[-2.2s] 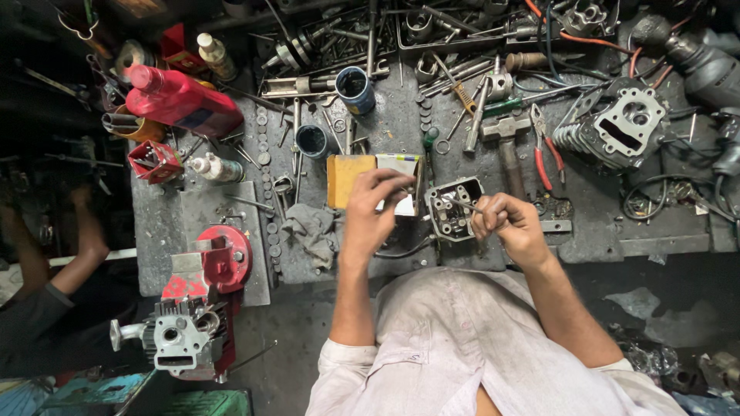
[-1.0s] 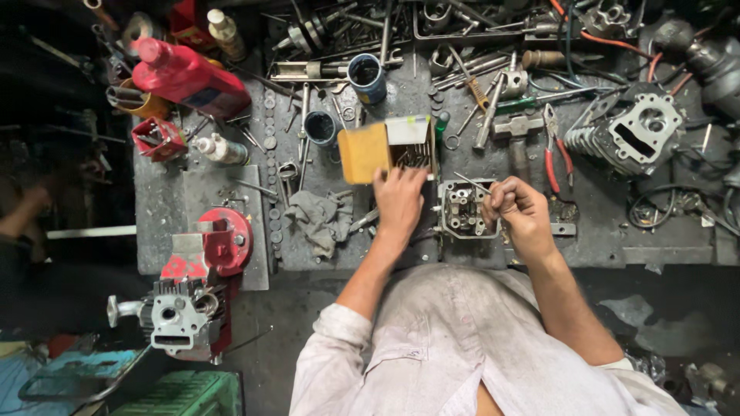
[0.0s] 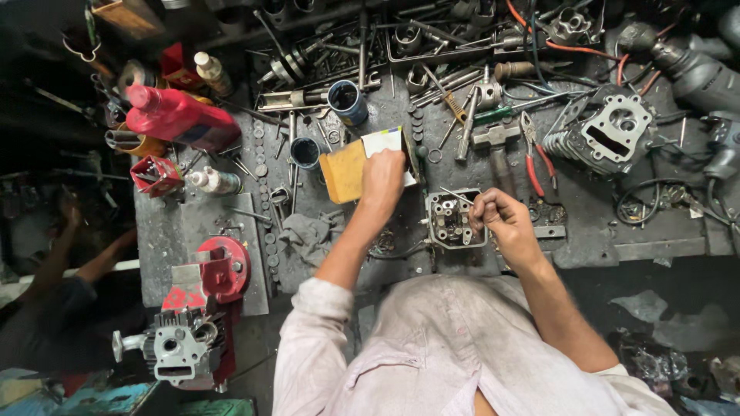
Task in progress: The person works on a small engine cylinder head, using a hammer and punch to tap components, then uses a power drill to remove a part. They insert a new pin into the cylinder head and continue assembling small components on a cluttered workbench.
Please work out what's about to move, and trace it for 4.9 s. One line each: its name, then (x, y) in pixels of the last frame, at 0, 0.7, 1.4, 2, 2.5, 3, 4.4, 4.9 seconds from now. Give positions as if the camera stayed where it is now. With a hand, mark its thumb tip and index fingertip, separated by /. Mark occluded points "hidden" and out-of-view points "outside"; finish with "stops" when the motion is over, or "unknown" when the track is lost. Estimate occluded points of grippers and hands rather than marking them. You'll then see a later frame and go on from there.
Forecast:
thin steel engine valve: (461, 199) (431, 192) (434, 187) (424, 198) (430, 201) (432, 204) (447, 207) (455, 203)
small metal valve guide sleeve: hidden (394, 179) (394, 176) (393, 184) (408, 187) (414, 199) (409, 190) (418, 194)
left hand: (397, 161)/(397, 167) (391, 183)/(397, 170) (395, 181)/(408, 173) (397, 187)/(402, 183) (424, 195)/(427, 187) (420, 209)/(425, 200) (404, 194)/(412, 180) (427, 197)/(431, 188)
right hand: (484, 203)/(480, 215) (463, 202)/(464, 211) (461, 196)/(461, 211) (450, 210)/(447, 226) (452, 218)/(444, 225) (444, 218)/(440, 218) (484, 231)/(481, 234) (495, 223)/(488, 227)

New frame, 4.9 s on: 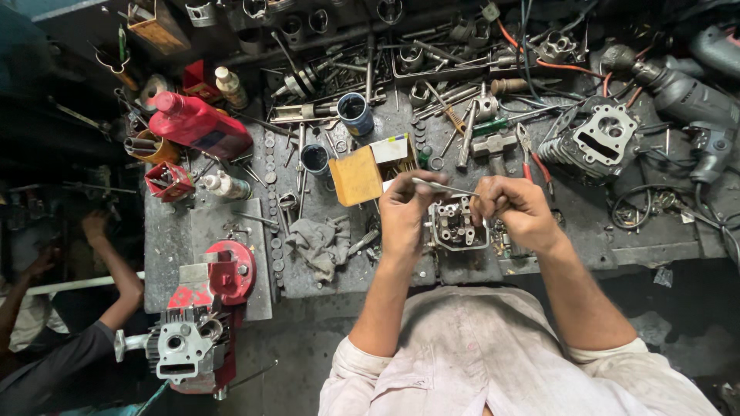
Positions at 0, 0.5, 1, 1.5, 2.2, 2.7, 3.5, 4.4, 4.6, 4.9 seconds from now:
small cardboard parts box with yellow flap: (391, 162) (391, 162) (391, 162) (391, 162) (391, 162) (391, 162) (391, 162) (391, 156) (395, 155) (395, 147)
left hand: (434, 185)/(437, 179) (432, 190)/(432, 182) (441, 199)/(448, 184) (430, 209)/(446, 191) (438, 212)/(452, 193) (440, 196)/(418, 164) (465, 250)/(476, 247) (397, 171)/(374, 159) (426, 166)/(404, 142) (422, 171)/(411, 139)
right hand: (498, 211)/(491, 213) (473, 204)/(468, 199) (467, 207)/(469, 177) (461, 220)/(465, 191) (467, 220)/(474, 193) (450, 217)/(444, 204) (410, 167)/(404, 155) (435, 147)/(444, 124) (458, 156)/(466, 133) (481, 187)/(480, 164)

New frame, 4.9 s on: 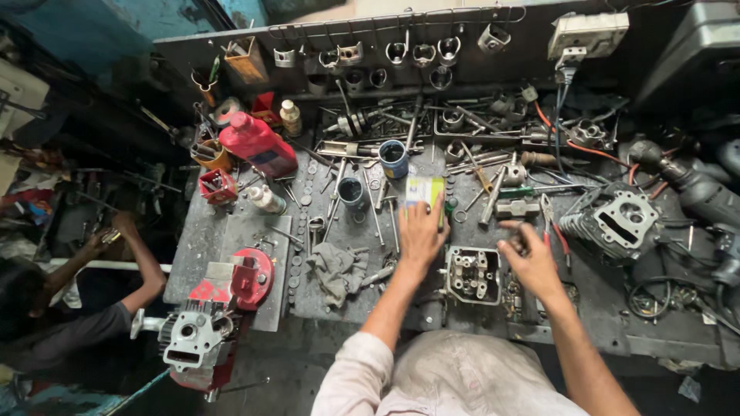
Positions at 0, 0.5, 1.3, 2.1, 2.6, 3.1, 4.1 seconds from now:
thin steel engine valve: hidden hidden (390, 381) outside outside outside outside
small metal valve guide sleeve: hidden hidden (361, 385) outside outside outside outside
left hand: (445, 221)/(440, 191) (429, 244)/(434, 233) (369, 385)/(356, 380) outside outside outside outside
right hand: (499, 246)/(501, 225) (500, 290)/(483, 255) (412, 379)/(413, 388) outside outside outside outside

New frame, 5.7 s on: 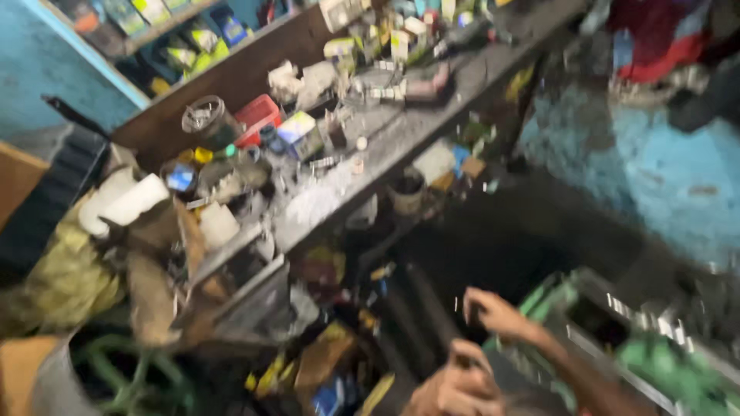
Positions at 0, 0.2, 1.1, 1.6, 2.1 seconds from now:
thin steel engine valve: hidden (459, 268) (440, 99) (435, 62) (457, 71)
small metal valve guide sleeve: hidden hidden (419, 106) (419, 74) (443, 58)
left hand: (485, 378)/(491, 362) (464, 284)/(468, 272) (418, 103)/(419, 106) (418, 71)/(418, 76) (436, 55)/(442, 60)
right hand: (464, 306)/(457, 301) (464, 274)/(465, 274) (452, 96)/(453, 108) (447, 60)/(447, 70) (462, 71)/(465, 75)

